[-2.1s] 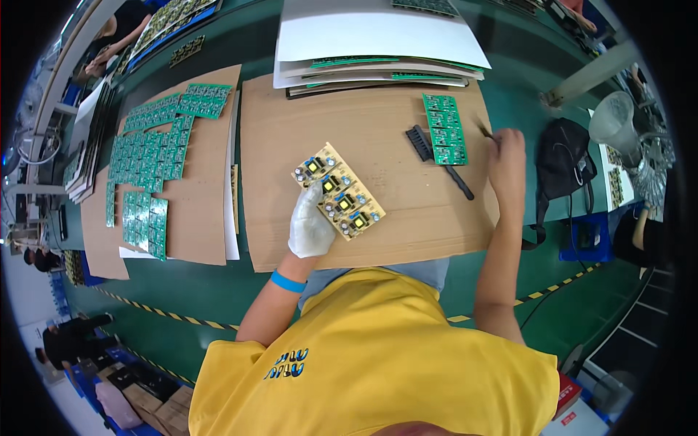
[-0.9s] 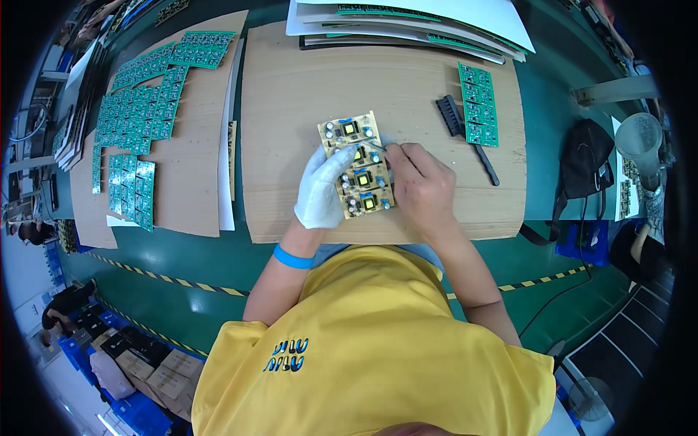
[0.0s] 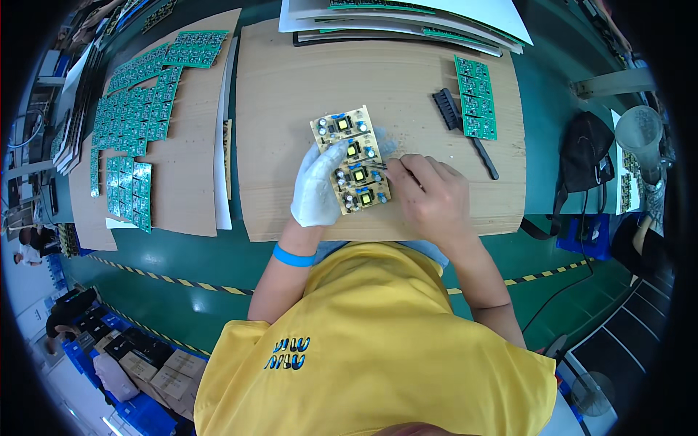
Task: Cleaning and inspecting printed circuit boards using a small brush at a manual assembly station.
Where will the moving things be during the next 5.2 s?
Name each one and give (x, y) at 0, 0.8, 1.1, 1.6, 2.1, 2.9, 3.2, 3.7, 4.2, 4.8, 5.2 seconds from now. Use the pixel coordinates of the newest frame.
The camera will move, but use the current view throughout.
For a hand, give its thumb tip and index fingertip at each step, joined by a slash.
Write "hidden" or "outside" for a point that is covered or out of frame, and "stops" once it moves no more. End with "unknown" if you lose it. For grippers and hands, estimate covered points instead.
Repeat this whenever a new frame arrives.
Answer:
circuit board panel, green and tan: (351, 159) (348, 158) (347, 157) (350, 161) (353, 164) (345, 157) (337, 154) (317, 158) (314, 162) stops
metal tweezers: (393, 167) (385, 162) (404, 175) (406, 180) (401, 184) (407, 197) (378, 211) (361, 207) (360, 214) (355, 212) (346, 213)
right hand: (397, 177)/(395, 168) (390, 173)/(388, 162) (408, 180)/(409, 171) (408, 187)/(408, 180) (408, 187)/(410, 184) (410, 203)/(411, 192) (382, 219)/(382, 204) (363, 217)/(364, 202) (359, 227)/(362, 212) (355, 222)/(358, 211) (352, 223)/(351, 215)

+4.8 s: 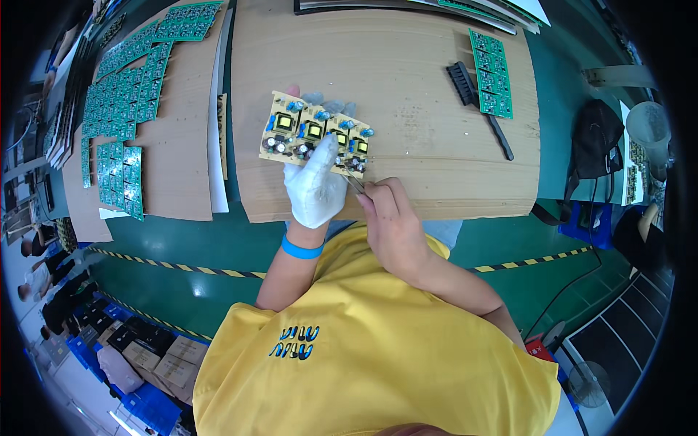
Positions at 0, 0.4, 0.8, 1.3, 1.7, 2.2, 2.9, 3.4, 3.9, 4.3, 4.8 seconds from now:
circuit board panel, green and tan: (317, 135) (314, 135) (308, 130) (312, 129) (311, 130) (314, 129) (339, 132) (519, 6) outside outside outside
metal tweezers: (362, 191) (352, 192) (358, 189) (354, 180) (352, 179) (357, 181) (436, 105) stops
left hand: (335, 137)/(293, 90) (329, 136)/(289, 90) (299, 130)/(276, 87) (228, 152)/(277, 83) (228, 148)/(279, 84) (232, 145)/(284, 83) (251, 124)/(333, 76) outside outside outside outside
right hand: (362, 201)/(365, 190) (359, 203)/(358, 194) (361, 198)/(363, 188) (358, 193)/(359, 183) (355, 190)/(357, 182) (357, 195)/(355, 186) (390, 143)/(381, 136) (542, 53)/(526, 15) outside outside outside

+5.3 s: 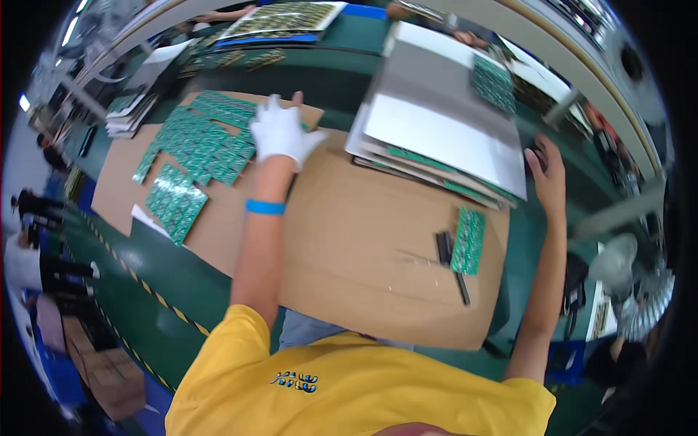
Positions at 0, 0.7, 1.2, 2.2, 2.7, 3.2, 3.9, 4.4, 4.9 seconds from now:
circuit board panel, green and tan: (468, 241) (468, 235) (378, 252) (374, 256) (373, 261) (378, 267) (374, 268) (389, 257) (386, 258)
circuit board panel, green and tan: (273, 122) (305, 161) (307, 192) stops
small black brush: (454, 269) (454, 269) (452, 260) (416, 272) (380, 276) (420, 272) (434, 261) stops
left hand: (315, 130)/(294, 106) (309, 188)/(320, 169) (365, 234)/(357, 210) (377, 288)/(352, 230) (382, 294)/(359, 238) (384, 298)/(365, 246) (367, 307)/(350, 242) (355, 275)/(357, 244) (350, 262)/(353, 246)
right hand: (530, 151)/(538, 134) (455, 246)/(493, 227) (444, 262)/(461, 251) (415, 270)/(417, 256) (380, 281)/(373, 263) (414, 274)/(408, 254) (427, 271)/(432, 246) (416, 271)/(415, 256) (418, 264)/(411, 255)

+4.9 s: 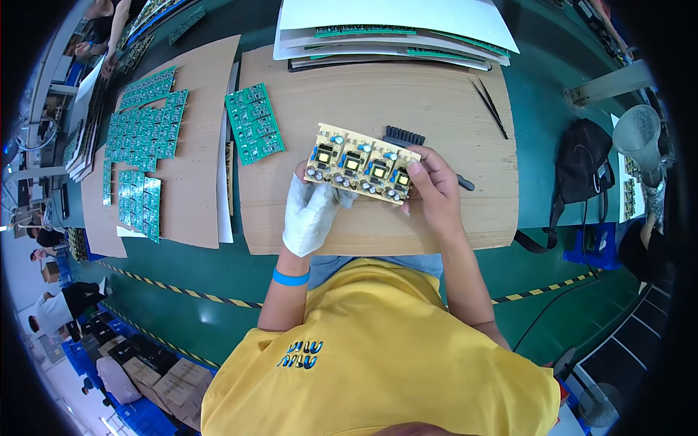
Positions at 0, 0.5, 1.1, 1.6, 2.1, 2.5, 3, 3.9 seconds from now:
circuit board panel, green and tan: (362, 163) (366, 172) outside outside stops
circuit board panel, green and tan: (255, 123) (255, 123) (255, 123) (253, 123) (315, 168) (324, 166) (333, 180) (336, 180)
small black brush: (425, 152) (425, 152) (425, 152) (425, 152) (422, 148) (423, 161) (341, 195) (370, 212)
left hand: (325, 182)/(324, 162) (321, 181)/(320, 163) (289, 184)/(256, 166) (291, 150)/(239, 131) (317, 202)/(281, 150) (340, 193)/(290, 143) (363, 210)/(317, 156) (360, 211)/(318, 155)
right hand: (411, 161)/(400, 152) (429, 141)/(390, 155) (477, 1)/outside (420, 32)/outside (411, 160)/(421, 126) (429, 166)/(435, 152) (364, 208)/(341, 183) (426, 182)/(411, 158)

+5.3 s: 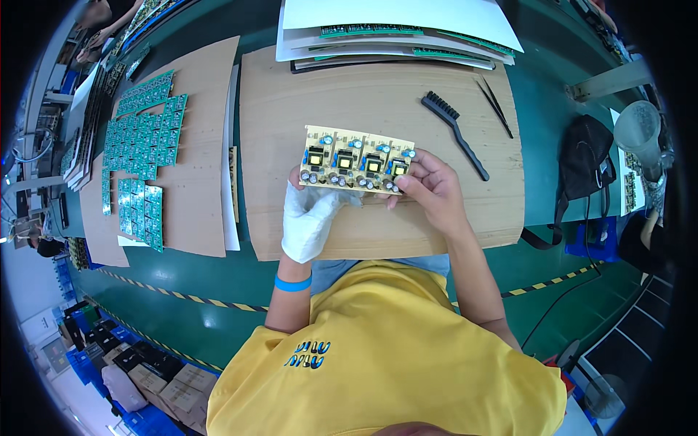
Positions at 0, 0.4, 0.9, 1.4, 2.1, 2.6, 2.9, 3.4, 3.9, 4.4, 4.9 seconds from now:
circuit board panel, green and tan: (357, 160) (359, 193) (467, 0) outside outside outside outside outside hidden hidden hidden
circuit board panel, green and tan: (154, 218) (154, 218) (154, 218) (157, 215) (216, 208) (348, 183) (352, 182) (360, 193) (376, 194) (371, 188) (369, 195)
small black brush: (456, 132) (456, 132) (456, 132) (456, 132) (455, 132) (410, 175) (406, 174) (389, 195) (375, 211) (381, 228) (462, 155)
left hand: (337, 196)/(316, 169) (353, 208)/(325, 167) (337, 200)/(335, 180) (169, 229)/(144, 239) (240, 236)/(191, 214) (379, 237)/(310, 150) (389, 233)/(329, 157) (385, 223)/(341, 165) (394, 218)/(357, 168) (394, 218)/(353, 165) (387, 239)/(345, 171)
right hand: (399, 177)/(389, 151) (385, 214)/(376, 170) (493, 21)/outside outside (464, 147)/(473, 127) (422, 183)/(412, 160) (413, 187)/(401, 164) (406, 203)/(387, 175) (397, 221)/(371, 202) (414, 209)/(405, 196) (462, 174)/(459, 150)

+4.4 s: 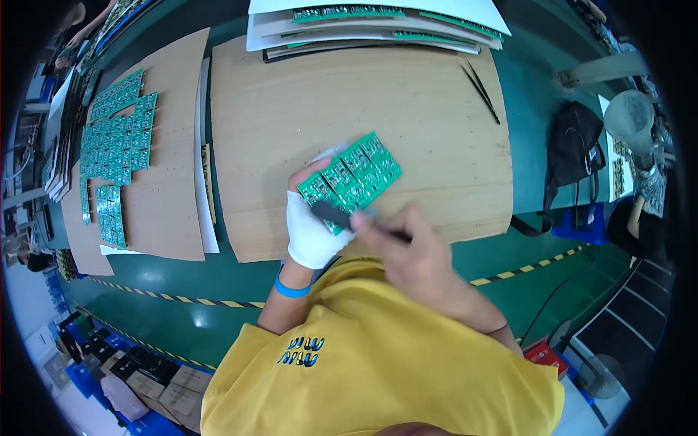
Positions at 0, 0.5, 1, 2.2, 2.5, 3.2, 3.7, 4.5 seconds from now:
circuit board panel, green and tan: (350, 182) (348, 190) (348, 197) (369, 187) (364, 180) (359, 174) (359, 174) hidden
metal tweezers: (481, 92) (481, 92) (481, 92) (481, 92) (481, 92) (412, 186) (390, 188) (386, 186)
small black brush: (362, 223) (446, 143) (438, 153) stops
left hand: (376, 212)/(330, 159) (369, 235)/(322, 166) (361, 248)/(319, 169) (300, 178)/(347, 166) (307, 174)/(350, 164) (311, 185)/(335, 165) (313, 187)/(331, 165) unknown
right hand: (396, 202)/(386, 189) (446, 163)/(442, 138) (381, 224)/(397, 149) (417, 172)/(401, 157) (478, 97)/(488, 83) (419, 198)/(420, 174) (410, 209)/(397, 181) (410, 208)/(397, 180)

